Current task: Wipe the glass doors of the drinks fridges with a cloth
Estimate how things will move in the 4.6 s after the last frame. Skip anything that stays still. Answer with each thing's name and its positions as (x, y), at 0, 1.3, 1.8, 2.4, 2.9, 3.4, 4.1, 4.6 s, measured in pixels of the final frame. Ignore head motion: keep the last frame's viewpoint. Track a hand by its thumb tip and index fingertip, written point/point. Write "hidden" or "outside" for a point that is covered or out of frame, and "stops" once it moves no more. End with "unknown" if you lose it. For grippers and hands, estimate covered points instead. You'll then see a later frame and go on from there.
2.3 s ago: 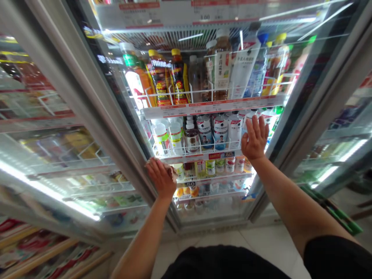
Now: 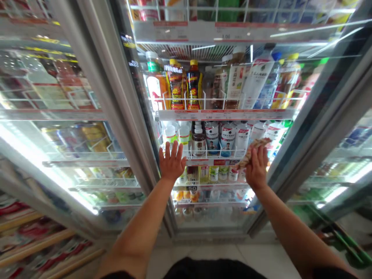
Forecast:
beige patterned cloth: (254, 151) (283, 149) (265, 136) (224, 154) (206, 169) (202, 172) (244, 151) (262, 155)
right hand: (249, 164)/(254, 152) (276, 155)/(294, 146) (254, 150)/(265, 137) (223, 163)/(219, 153) (206, 174)/(194, 166) (203, 180)/(191, 176) (240, 163)/(242, 150) (254, 165)/(265, 153)

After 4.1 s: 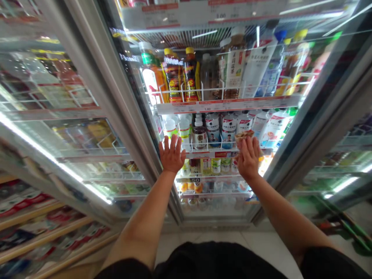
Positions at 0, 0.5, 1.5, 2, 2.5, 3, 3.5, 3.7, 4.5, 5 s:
beige patterned cloth: (245, 142) (264, 146) (252, 111) (205, 110) (184, 106) (195, 86) (243, 82) (280, 58) (321, 44) (237, 51)
right hand: (240, 155)/(242, 142) (256, 156)/(267, 144) (243, 127)/(250, 107) (203, 130)/(195, 115) (183, 125)/(169, 111) (196, 104)/(180, 88) (235, 102)/(233, 81) (266, 85)/(279, 60) (303, 62)/(325, 35) (229, 82)/(228, 55)

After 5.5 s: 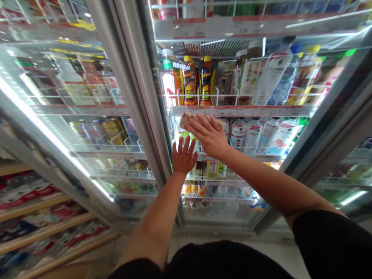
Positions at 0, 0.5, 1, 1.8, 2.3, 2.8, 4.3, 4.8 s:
beige patterned cloth: (199, 122) (178, 119) (196, 94) (262, 110) (298, 137) (292, 159) (225, 161) (200, 153)
left hand: (196, 152)/(195, 140) (196, 152)/(194, 142) (195, 153)/(193, 141) (195, 153)/(193, 140) (195, 153)/(193, 141) (195, 153)/(192, 141) (192, 167)/(186, 156) (193, 167)/(186, 156)
right hand: (200, 133)/(187, 124) (183, 130)/(166, 122) (199, 113)/(184, 102) (255, 128)/(250, 114) (283, 148)/(294, 135) (283, 165)/(296, 154) (224, 166)/(218, 158) (201, 162)/(188, 155)

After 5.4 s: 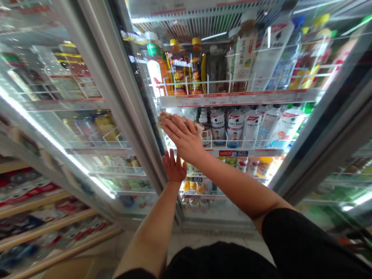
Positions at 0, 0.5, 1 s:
beige patterned cloth: (177, 123) (200, 134) (218, 166)
right hand: (175, 143)/(162, 130) (198, 149)/(186, 137) (221, 173)/(207, 169)

